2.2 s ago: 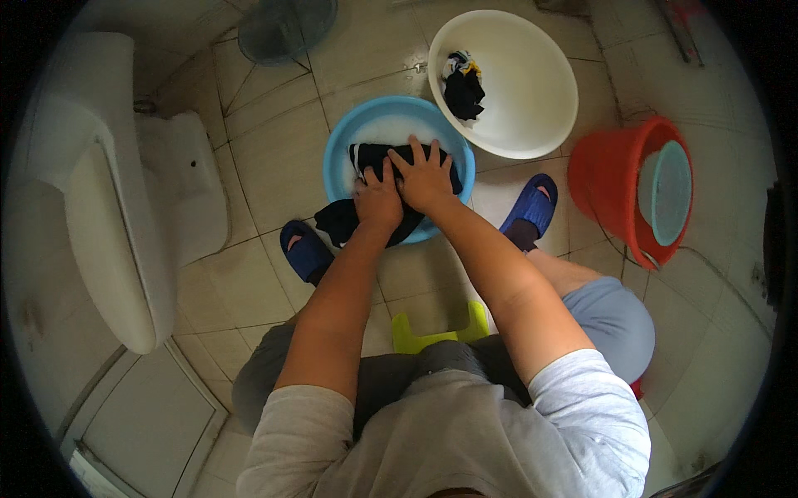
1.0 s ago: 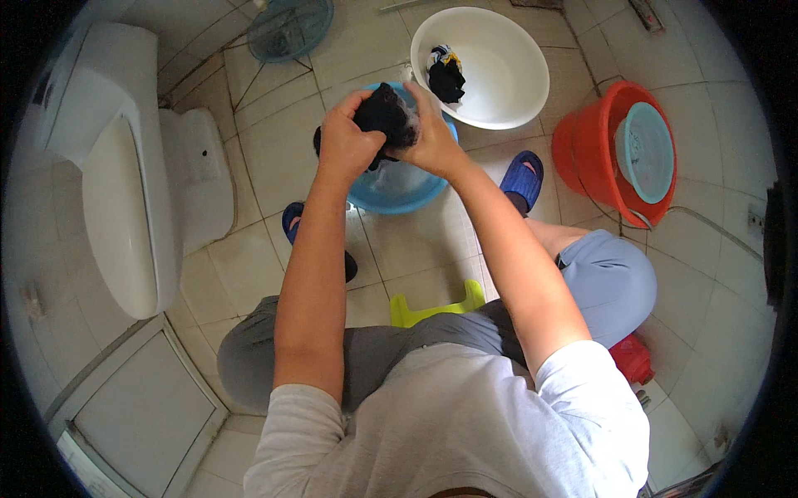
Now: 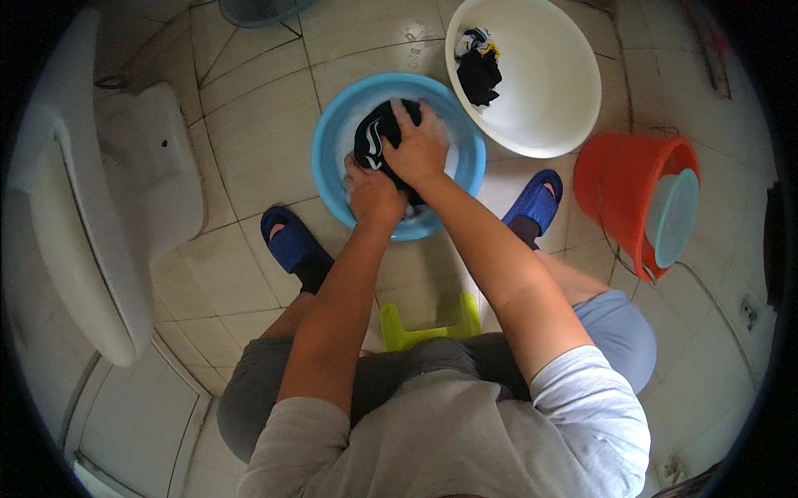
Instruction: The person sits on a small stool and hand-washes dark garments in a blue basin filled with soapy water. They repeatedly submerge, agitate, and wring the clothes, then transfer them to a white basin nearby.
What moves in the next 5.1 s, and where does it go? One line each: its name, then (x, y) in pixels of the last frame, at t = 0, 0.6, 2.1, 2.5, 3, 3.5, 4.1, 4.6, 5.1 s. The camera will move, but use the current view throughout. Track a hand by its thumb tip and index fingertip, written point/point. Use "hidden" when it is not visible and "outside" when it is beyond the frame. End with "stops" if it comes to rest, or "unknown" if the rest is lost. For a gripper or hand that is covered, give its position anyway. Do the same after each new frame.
black garment with white stripes: (384, 143) (390, 155) (400, 181) (397, 157) (401, 194) (392, 156) (394, 160) (396, 186) (399, 164)
left hand: (401, 188)/(361, 163) (379, 167)/(366, 153) (388, 155)/(366, 149) (374, 144)/(370, 154) (382, 154)/(357, 141) (381, 149)/(363, 140) (375, 119)/(366, 134) (380, 148)/(368, 143) (361, 142)/(357, 136)
right hand: (389, 140)/(397, 103) (384, 117)/(400, 126) (399, 149)/(404, 139) (409, 116)/(414, 133) (392, 141)/(404, 128) (401, 133)/(417, 137) (398, 113)/(409, 120) (392, 148)/(398, 129) (418, 158)/(423, 138)

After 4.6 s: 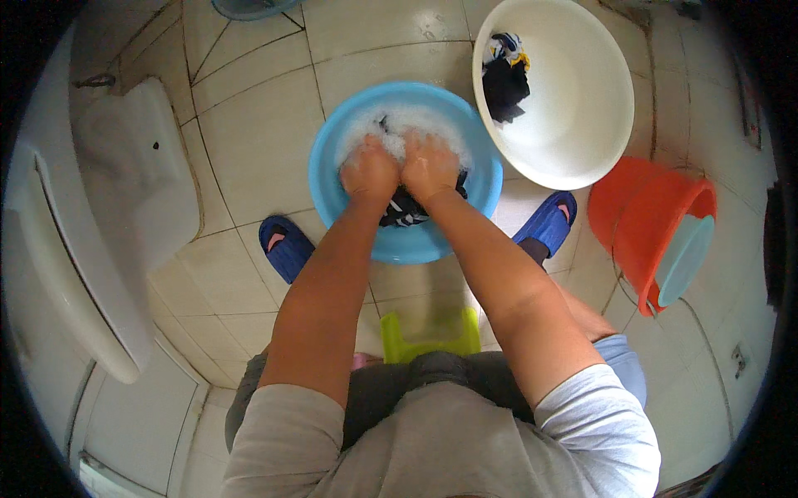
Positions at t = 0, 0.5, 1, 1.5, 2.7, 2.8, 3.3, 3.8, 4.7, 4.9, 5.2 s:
black garment with white stripes: (403, 197) (409, 179) (423, 217) (424, 213) (404, 180) (392, 178) (401, 185) (402, 187) (389, 176) (391, 175) (383, 172)
left hand: (388, 155)/(374, 148) (368, 155)/(364, 147) (422, 173)/(428, 139) (388, 192)/(373, 167) (411, 201)/(379, 177) (409, 204)/(381, 184) (406, 200)/(396, 192) (408, 200)/(399, 193) (414, 188)/(405, 171) (410, 195)/(398, 187) (413, 194)/(399, 176)
right hand: (401, 156)/(409, 135) (429, 174)/(436, 150) (449, 184)/(455, 147) (448, 206)/(453, 157) (423, 169)/(437, 129) (407, 171)/(412, 141) (369, 158)/(378, 134) (363, 163)/(380, 139) (378, 188)/(393, 163) (375, 165)/(386, 144) (374, 158)/(391, 141)

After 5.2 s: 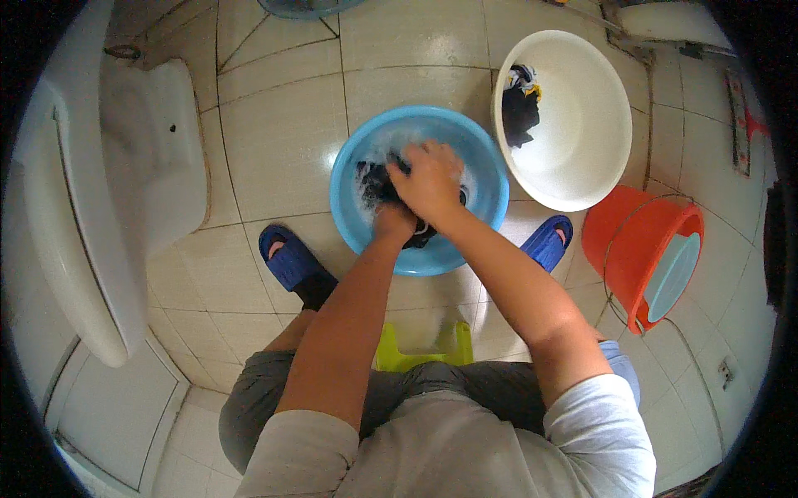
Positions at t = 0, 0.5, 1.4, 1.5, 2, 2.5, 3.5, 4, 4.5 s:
black garment with white stripes: (394, 184) (408, 192) (413, 198) (417, 195) (412, 198) (416, 204) (407, 188) (416, 179) (419, 181)
right hand: (390, 169)/(407, 155) (397, 167)/(410, 149) (390, 175)/(403, 156) (388, 167)/(404, 153) (384, 169)/(393, 151) (390, 174)/(397, 154) (400, 184)/(403, 163) (408, 192)/(408, 169) (405, 195)/(407, 173)

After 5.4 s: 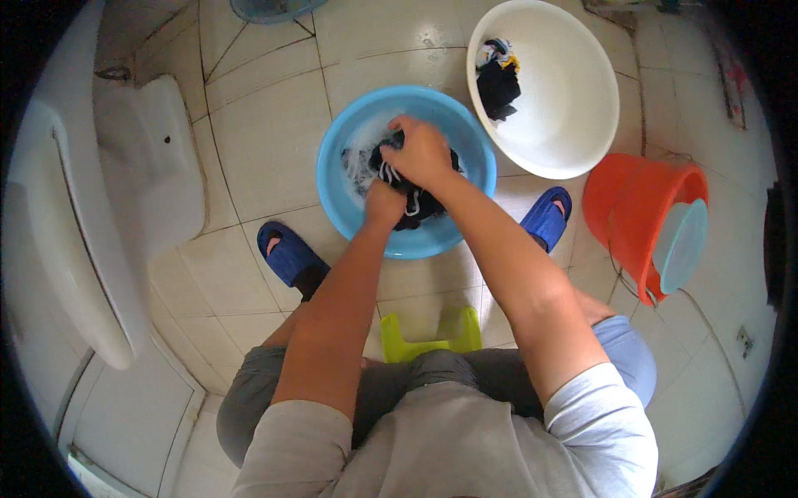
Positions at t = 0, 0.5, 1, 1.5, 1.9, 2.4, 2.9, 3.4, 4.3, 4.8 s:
black garment with white stripes: (405, 181) (404, 176) (387, 188) (410, 195) (413, 201) (413, 173) (391, 188) (379, 171) (401, 189) (403, 188)
left hand: (400, 186)/(391, 182) (393, 179)/(380, 154) (380, 202)/(373, 175) (406, 212)/(396, 162) (421, 255)/(400, 167) (423, 209)/(397, 199) (414, 214)/(379, 202) (402, 205)/(365, 186) (405, 207)/(393, 196) (406, 202)/(391, 192)
right hand: (387, 151)/(395, 131) (411, 214)/(415, 167) (406, 225)/(396, 211) (422, 206)/(404, 161) (439, 214)/(409, 154) (422, 132)/(413, 118) (379, 165)/(384, 138) (377, 180)/(391, 155) (368, 159)/(375, 148) (374, 161)/(381, 149)

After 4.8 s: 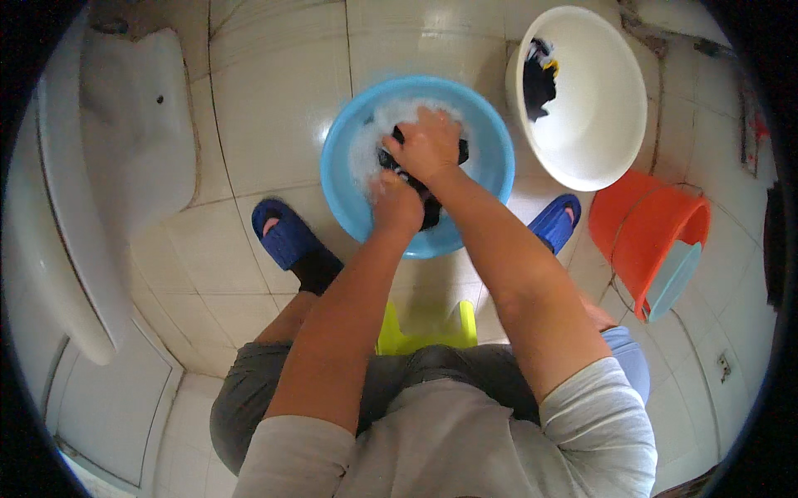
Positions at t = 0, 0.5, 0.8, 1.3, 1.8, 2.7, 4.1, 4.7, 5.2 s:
black garment with white stripes: (415, 174) (415, 170) (409, 157) (405, 160) (409, 160) (424, 159) (415, 155) (413, 168) (413, 160)
left hand: (413, 189)/(399, 177) (417, 189)/(401, 175) (423, 189)/(412, 165) (422, 190)/(414, 163) (425, 187)/(411, 160) (421, 187)/(409, 166) (415, 191)/(402, 171) (417, 195)/(397, 179) (423, 189)/(391, 169)
right hand: (390, 142)/(399, 131) (386, 146)/(396, 128) (397, 169)/(399, 146) (392, 165)/(398, 140) (395, 164)/(398, 137) (377, 145)/(383, 127) (384, 156)/(393, 131) (383, 142)/(396, 121) (386, 146)/(400, 123)

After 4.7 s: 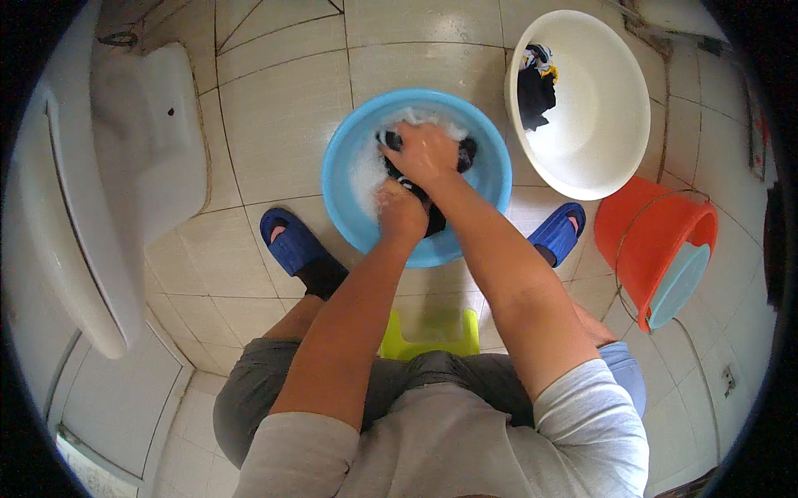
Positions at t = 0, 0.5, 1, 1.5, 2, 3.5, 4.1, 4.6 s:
black garment with white stripes: (416, 177) (416, 170) (434, 181) (424, 169) (408, 172) (418, 166) (412, 154) (415, 166)
left hand: (422, 203)/(402, 187) (427, 198)/(396, 178) (424, 198)/(428, 200) (434, 217)/(405, 185) (422, 207)/(400, 187) (424, 205)/(416, 192) (420, 197)/(410, 179) (427, 202)/(417, 180)
right hand: (385, 152)/(399, 132) (388, 157)/(402, 133) (478, 145)/(457, 140) (421, 186)/(430, 154) (381, 160)/(389, 133) (397, 189)/(398, 156) (384, 181)/(385, 153) (399, 188)/(398, 156)

